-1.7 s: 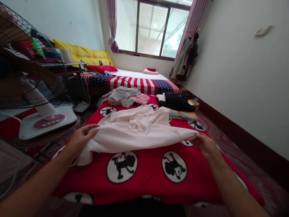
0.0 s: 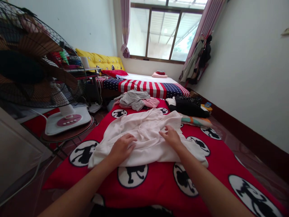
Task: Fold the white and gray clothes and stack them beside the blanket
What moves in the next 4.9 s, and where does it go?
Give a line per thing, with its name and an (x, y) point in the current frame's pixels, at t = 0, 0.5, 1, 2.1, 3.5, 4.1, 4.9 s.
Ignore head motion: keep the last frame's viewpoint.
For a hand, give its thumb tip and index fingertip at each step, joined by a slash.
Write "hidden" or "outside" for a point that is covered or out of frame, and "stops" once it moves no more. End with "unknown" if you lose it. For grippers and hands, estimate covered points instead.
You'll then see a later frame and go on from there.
white buttoned jacket: (145, 140) (147, 138) (149, 139) (147, 137) (147, 144) (145, 148) (142, 146)
left hand: (133, 144)/(137, 141) (144, 136)/(140, 137) (146, 118)/(141, 120) (103, 153)/(119, 150) (120, 150)/(127, 143) (121, 150)/(118, 149) (109, 155)/(108, 149)
right hand: (161, 132)/(164, 129) (156, 128)/(157, 130) (167, 121)/(169, 124) (194, 159)/(183, 151) (185, 156)/(185, 146) (184, 151)/(183, 152) (173, 157)/(171, 144)

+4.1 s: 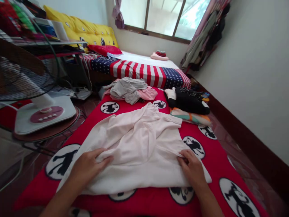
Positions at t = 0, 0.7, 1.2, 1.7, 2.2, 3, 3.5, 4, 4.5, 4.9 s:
white buttoned jacket: (138, 152) (135, 149) (136, 149) (143, 145) (136, 148) (142, 144) (142, 144) (137, 149) (133, 148) (133, 150)
left hand: (111, 157)/(108, 153) (97, 161)/(96, 152) (126, 125)/(128, 119) (143, 113)/(138, 112) (136, 99)/(136, 101) (146, 105)/(147, 104) (151, 164)/(154, 163) (121, 152)/(125, 151) (114, 116)/(116, 114) (127, 122)/(130, 121)
right hand: (180, 156)/(178, 156) (168, 161)/(167, 146) (157, 144)/(156, 135) (161, 143)/(158, 138) (162, 143)/(158, 140) (163, 142)/(160, 140) (162, 143)/(160, 140) (149, 154)/(151, 136) (151, 151)/(149, 152) (166, 120)/(167, 125)

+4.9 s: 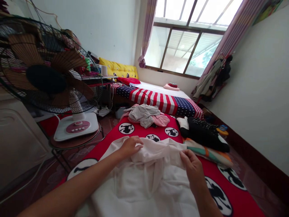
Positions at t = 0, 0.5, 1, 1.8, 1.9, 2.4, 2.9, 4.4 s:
white buttoned jacket: (144, 178) (148, 180) (146, 182) (150, 180) (151, 183) (151, 188) (148, 191) (144, 189)
left hand: (141, 146)/(144, 145) (143, 150)/(144, 149) (131, 157)/(136, 157) (128, 164)/(138, 159) (128, 157)/(136, 155) (141, 159)/(139, 164) (131, 172)/(134, 155) (124, 161)/(128, 156)
right hand: (181, 151)/(181, 157) (182, 170)/(184, 177) (173, 197)/(172, 201) (184, 148)/(178, 143) (190, 149)/(185, 143) (187, 163)/(182, 161) (184, 168)/(184, 159) (157, 171)/(157, 159)

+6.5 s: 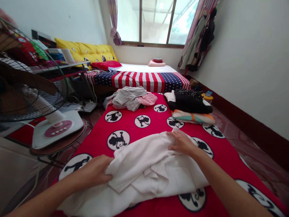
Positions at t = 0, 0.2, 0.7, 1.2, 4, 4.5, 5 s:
white buttoned jacket: (147, 169) (149, 160) (163, 149) (161, 149) (158, 145) stops
left hand: (109, 173)/(113, 167) (113, 143)/(117, 142) (153, 119)/(157, 109) (149, 159)/(148, 146) unknown
right hand: (170, 147)/(167, 134) (173, 149)/(173, 147) (179, 157)/(179, 155) (174, 168)/(176, 155) (173, 112)/(173, 111) (170, 115)/(170, 115) (160, 125)/(157, 121)

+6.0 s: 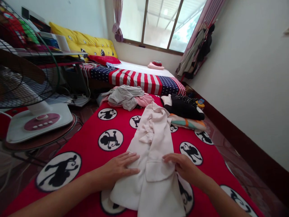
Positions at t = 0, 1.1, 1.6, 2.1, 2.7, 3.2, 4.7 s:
right hand: (175, 165)/(163, 162) (158, 117)/(156, 113) (164, 111)/(164, 110) (165, 130)/(160, 124) (178, 174)/(169, 158) (164, 175)/(156, 162) (187, 202)/(186, 203)

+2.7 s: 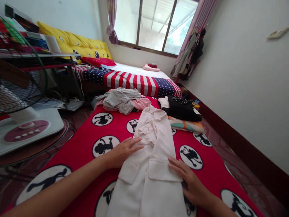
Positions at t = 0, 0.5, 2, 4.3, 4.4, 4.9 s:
white buttoned jacket: (151, 154) (150, 157) (155, 164) (155, 143) (152, 147) (152, 145)
left hand: (135, 160)/(145, 147) (136, 168)/(148, 160) (147, 199)/(152, 204) (147, 138)/(148, 143) (144, 137)/(148, 143) (142, 135)/(143, 135)
right hand: (180, 181)/(169, 165) (166, 183)/(157, 169) (193, 216)/(191, 216) (165, 142)/(163, 144) (162, 141)/(161, 141) (168, 137)/(168, 134)

